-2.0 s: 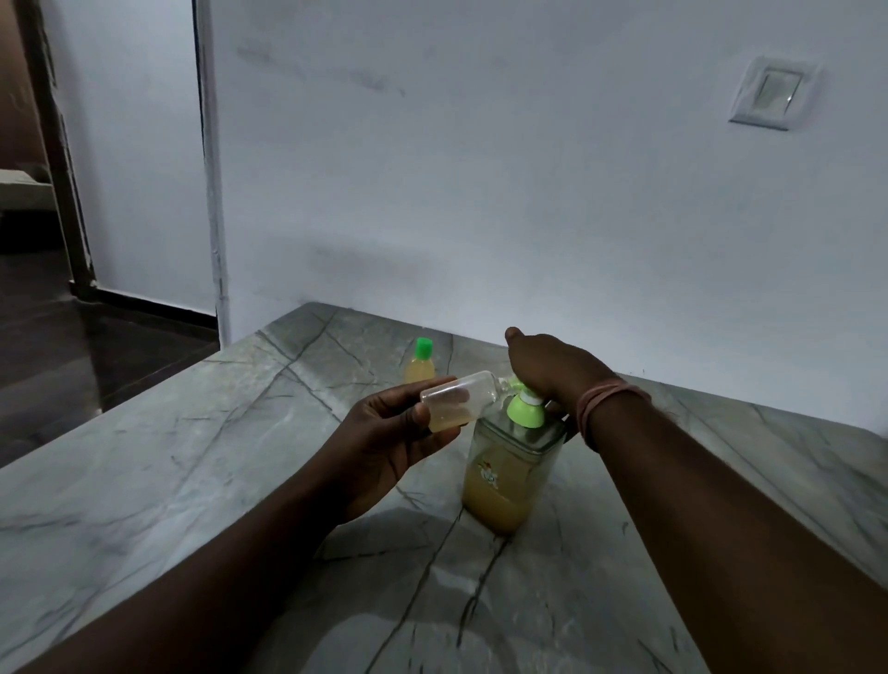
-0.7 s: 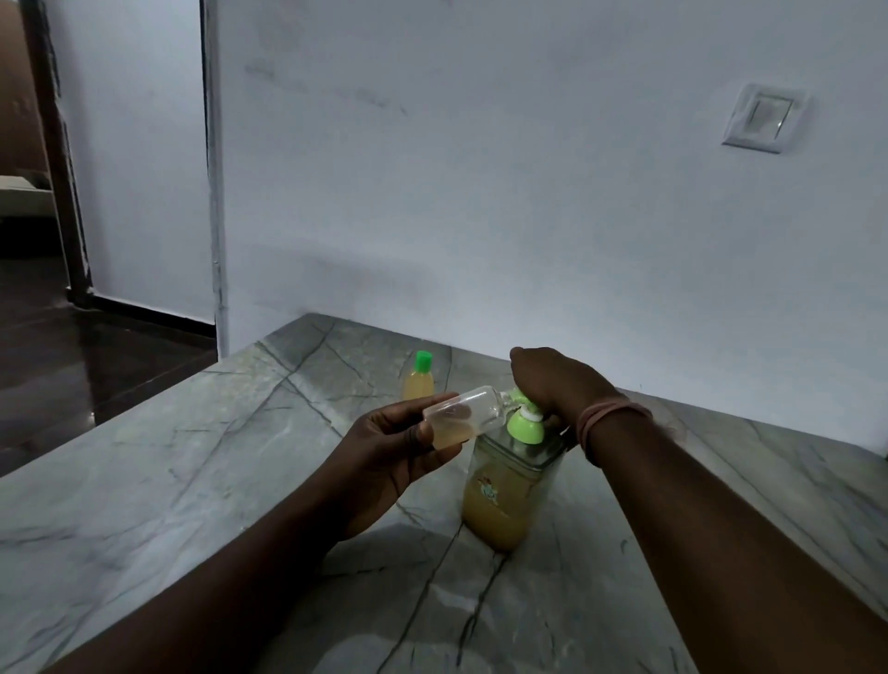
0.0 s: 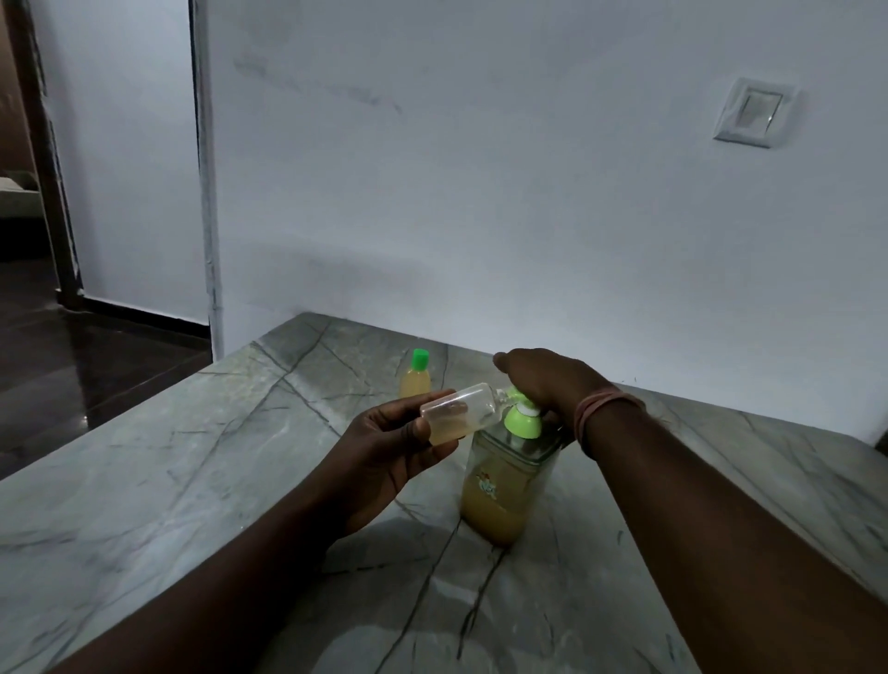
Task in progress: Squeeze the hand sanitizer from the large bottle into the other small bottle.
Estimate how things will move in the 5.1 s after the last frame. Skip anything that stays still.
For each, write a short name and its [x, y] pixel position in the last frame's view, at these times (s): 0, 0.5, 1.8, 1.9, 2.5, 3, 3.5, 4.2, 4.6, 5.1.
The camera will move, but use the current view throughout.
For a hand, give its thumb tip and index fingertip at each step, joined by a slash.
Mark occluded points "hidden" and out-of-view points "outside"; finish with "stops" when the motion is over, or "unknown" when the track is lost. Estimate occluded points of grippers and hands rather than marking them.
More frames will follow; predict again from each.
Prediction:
right hand: [516, 358]/[512, 377] [518, 357]/[514, 379] [525, 344]/[523, 352] [529, 352]/[523, 362] [513, 343]/[517, 368] [523, 349]/[518, 363] [512, 343]/[518, 362] [509, 341]/[511, 357] [517, 356]/[516, 372] [519, 349]/[518, 367]

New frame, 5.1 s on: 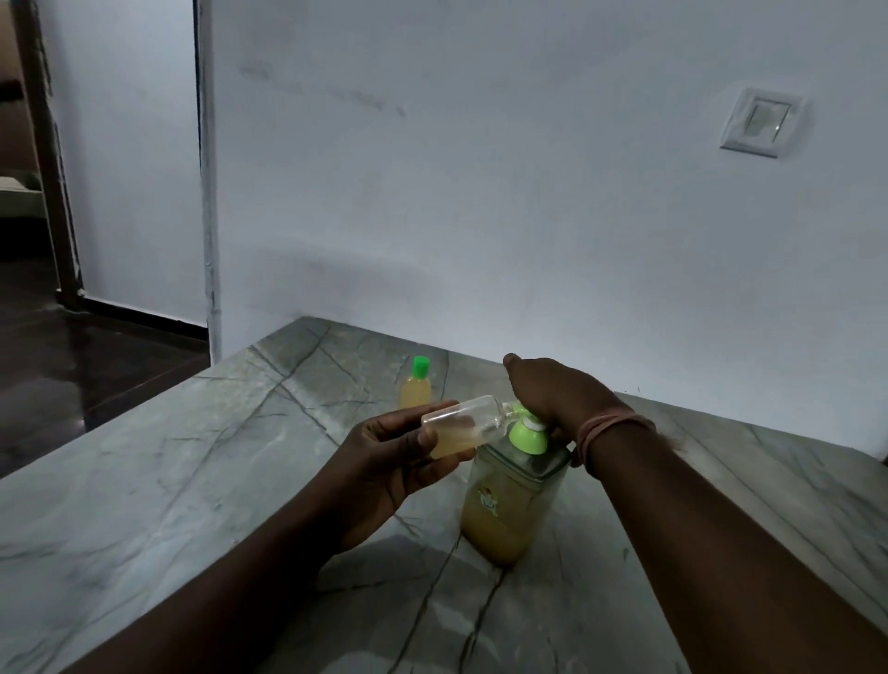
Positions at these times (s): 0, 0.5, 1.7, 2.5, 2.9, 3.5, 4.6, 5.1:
right hand: [522, 356]/[521, 375] [524, 364]/[520, 384] [510, 352]/[519, 370] [505, 344]/[521, 370] [508, 347]/[521, 371] [503, 346]/[519, 373] [505, 349]/[520, 373] [504, 342]/[522, 369]

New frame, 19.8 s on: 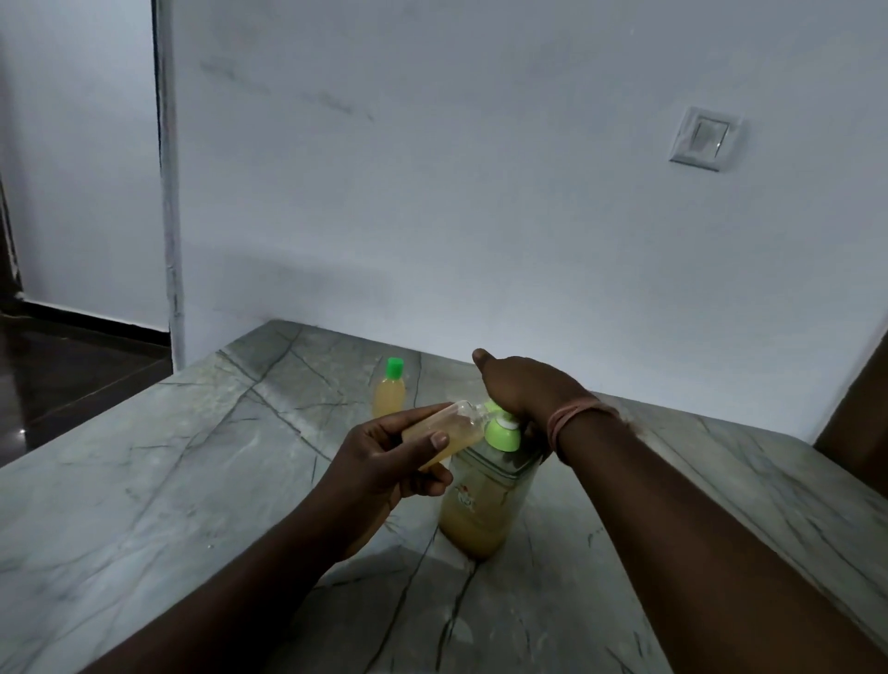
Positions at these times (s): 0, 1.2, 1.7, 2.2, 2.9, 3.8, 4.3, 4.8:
right hand: [482, 350]/[491, 364] [485, 352]/[499, 375] [483, 354]/[485, 386] [484, 348]/[499, 378] [480, 349]/[491, 371] [491, 353]/[491, 364] [495, 354]/[488, 358] [484, 347]/[489, 388]

